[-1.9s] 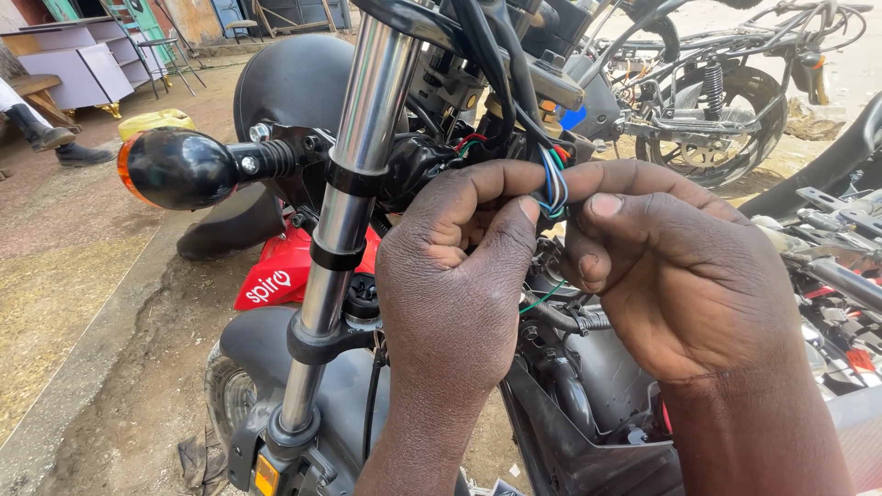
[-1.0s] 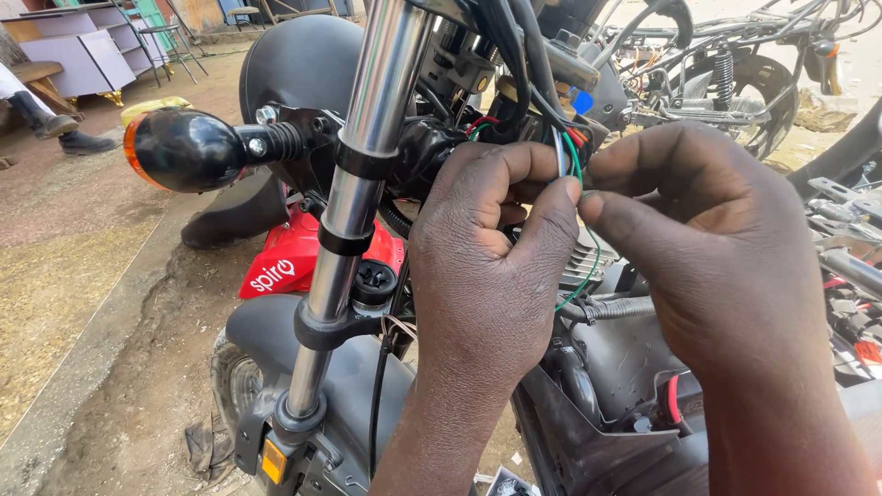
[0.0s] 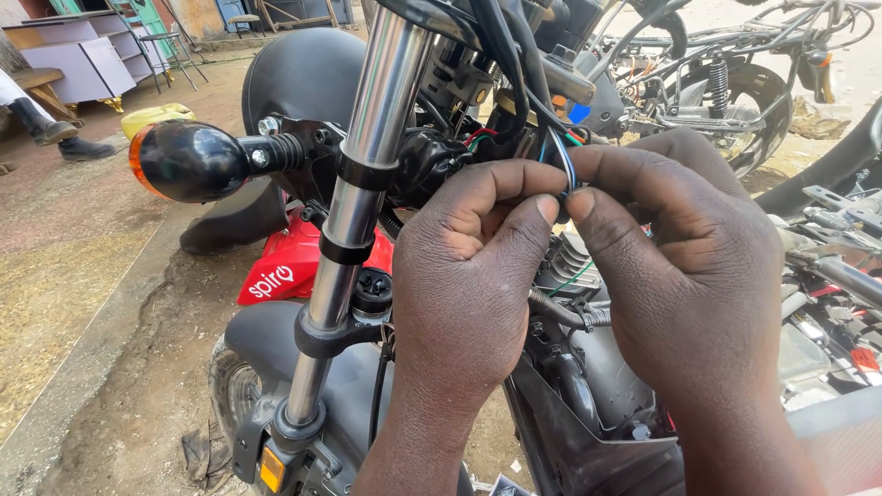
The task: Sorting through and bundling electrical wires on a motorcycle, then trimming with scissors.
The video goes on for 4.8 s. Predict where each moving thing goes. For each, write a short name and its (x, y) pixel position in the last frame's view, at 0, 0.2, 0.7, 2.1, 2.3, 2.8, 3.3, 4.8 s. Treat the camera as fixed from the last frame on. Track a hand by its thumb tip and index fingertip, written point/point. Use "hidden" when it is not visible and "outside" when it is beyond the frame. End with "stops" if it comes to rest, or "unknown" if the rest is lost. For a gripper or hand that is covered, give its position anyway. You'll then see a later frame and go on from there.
left hand: (548, 204)/(563, 185) (554, 199)/(560, 181) (544, 188)/(559, 170) (529, 186)/(551, 177) (536, 184)/(555, 174) (554, 185)/(562, 177) (544, 192)/(546, 187) (509, 215)/(556, 196)
right hand: (574, 187)/(570, 163) (577, 184)/(578, 173) (594, 193)/(577, 181) (619, 202)/(576, 178) (613, 207)/(572, 182) (585, 203)/(579, 185) (563, 202)/(570, 190) (583, 190)/(570, 182)

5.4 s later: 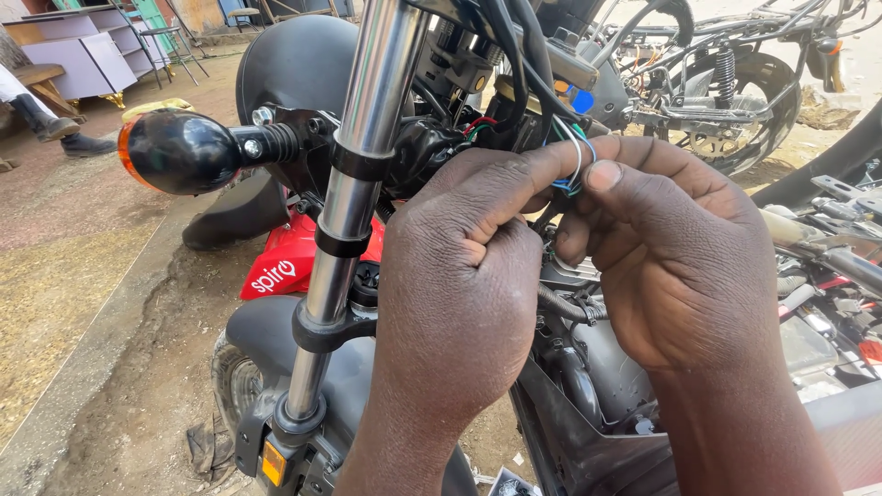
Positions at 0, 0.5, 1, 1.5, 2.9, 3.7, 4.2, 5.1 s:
left hand: (509, 232)/(584, 149) (506, 231)/(581, 151) (517, 221)/(579, 145) (494, 213)/(521, 163) (549, 171)/(538, 179) (541, 169)/(551, 185) (543, 175)/(553, 162) (538, 171)/(550, 171)
right hand: (596, 174)/(571, 167) (587, 188)/(570, 169) (581, 176)/(573, 169) (590, 168)/(577, 171) (582, 187)/(578, 178) (590, 177)/(576, 172) (583, 181)/(572, 176) (578, 190)/(577, 180)

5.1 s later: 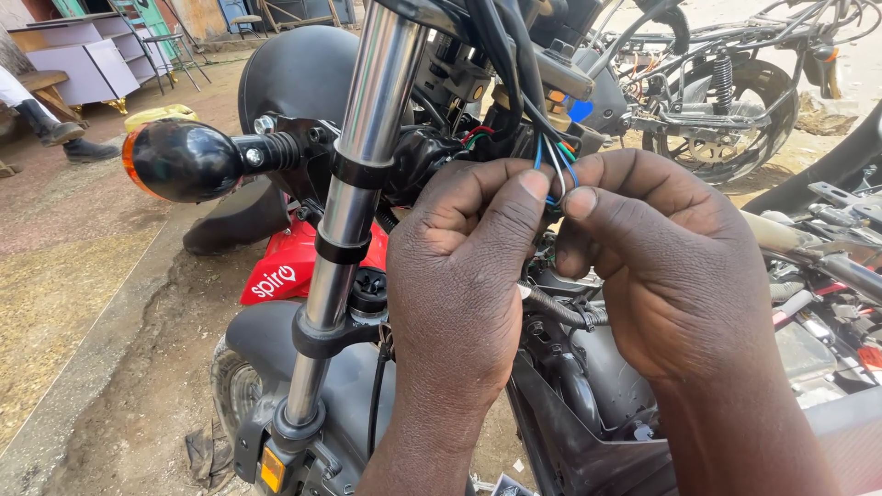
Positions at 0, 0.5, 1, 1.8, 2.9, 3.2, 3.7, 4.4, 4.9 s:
left hand: (535, 180)/(546, 181) (522, 185)/(546, 174) (524, 186)/(557, 181) (551, 180)/(550, 194) (550, 189)/(558, 187) (537, 184)/(549, 182) (538, 187)/(552, 189) (543, 197)/(553, 176) (546, 196)/(546, 180)
right hand: (575, 199)/(573, 189) (584, 191)/(574, 185) (583, 178)/(580, 177) (567, 192)/(564, 192) (579, 195)/(584, 145) (587, 175)/(566, 183) (582, 172)/(576, 163) (577, 196)/(594, 134) (576, 181)/(589, 145)

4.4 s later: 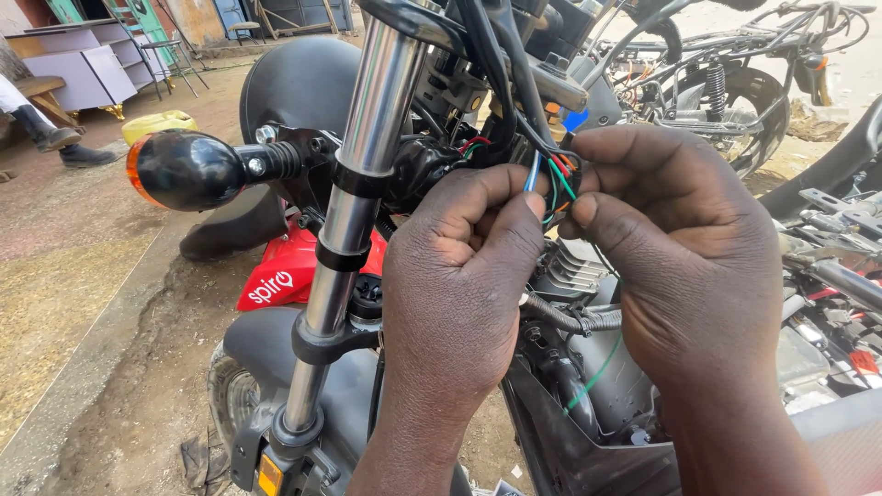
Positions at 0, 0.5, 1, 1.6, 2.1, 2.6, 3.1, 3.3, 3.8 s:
left hand: (539, 205)/(549, 185) (542, 204)/(543, 188) (557, 210)/(551, 197) (548, 207)/(553, 185) (514, 203)/(552, 184) (523, 205)/(556, 187) (544, 207)/(551, 188) (534, 201)/(547, 186) (538, 202)/(545, 195)
right hand: (572, 204)/(589, 144) (572, 190)/(584, 154) (581, 187)/(567, 188) (573, 185)/(567, 171) (575, 173)/(556, 181) (583, 200)/(583, 164) (569, 215)/(603, 192) (569, 223)/(584, 191) (563, 199)/(585, 181)

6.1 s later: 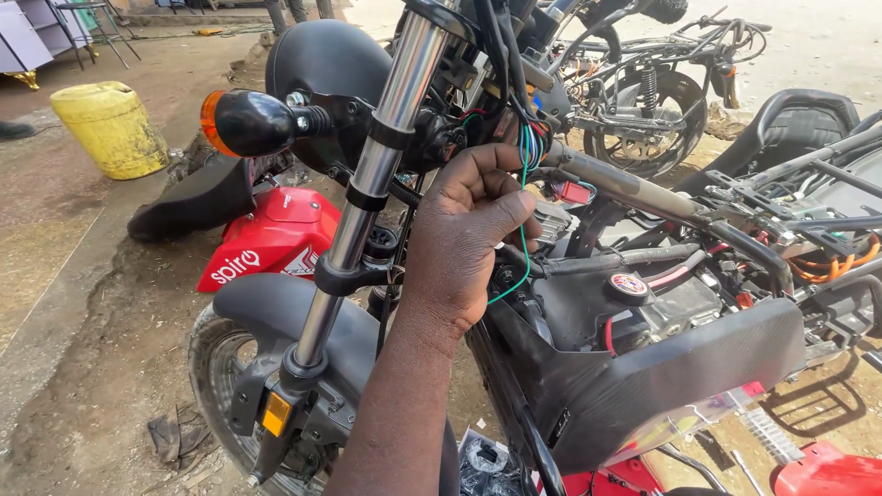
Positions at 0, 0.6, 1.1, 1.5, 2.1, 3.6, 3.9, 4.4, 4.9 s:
black-handled scissors: hidden (703, 357) (636, 232) (636, 205) (628, 206) (639, 206) (624, 222) (610, 247) (620, 241)
left hand: (529, 199)/(523, 164) (530, 169)/(519, 167) (520, 180)/(513, 173) (518, 180)/(520, 178) (522, 182)/(523, 173) (527, 176)/(524, 170) (521, 177)/(522, 168) (527, 183)/(522, 178) (532, 173)/(521, 176)

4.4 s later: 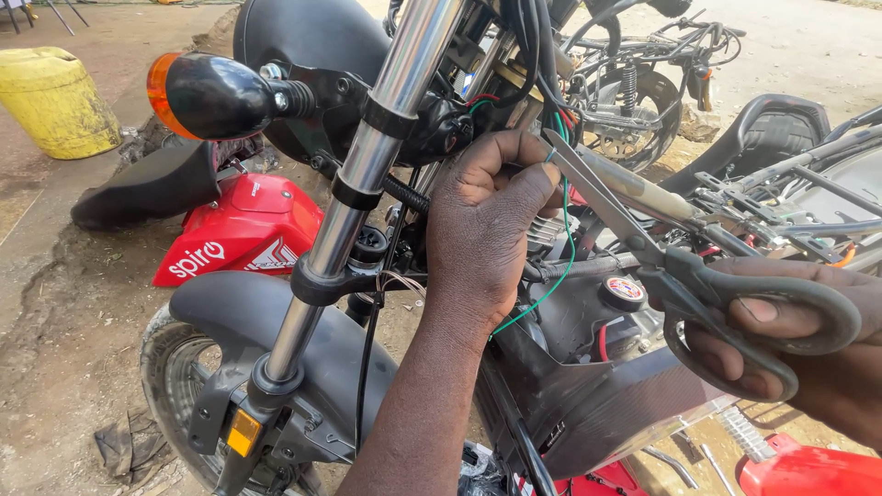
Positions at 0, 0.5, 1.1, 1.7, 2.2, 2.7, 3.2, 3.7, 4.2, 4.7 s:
black-handled scissors: (642, 248) (638, 240) (680, 187) (674, 173) (655, 200) (620, 233) (651, 210) (654, 201) (644, 199) (620, 224)
left hand: (552, 173)/(547, 167) (559, 162)/(545, 165) (542, 168)/(549, 151) (550, 171)/(558, 153) (584, 185)/(571, 151) (576, 174)/(527, 186) (553, 179)/(554, 168) (578, 190)/(565, 175) (577, 191)/(565, 145) (581, 183)/(546, 182)
right hand: (734, 306)/(671, 336) (702, 335)/(678, 286) (731, 238)/(767, 180) (768, 234)/(748, 158) (721, 270)/(708, 212) (678, 311)/(656, 303) (691, 286)/(699, 215) (698, 267)/(710, 203) (672, 262)/(695, 204) (646, 303)/(645, 266)

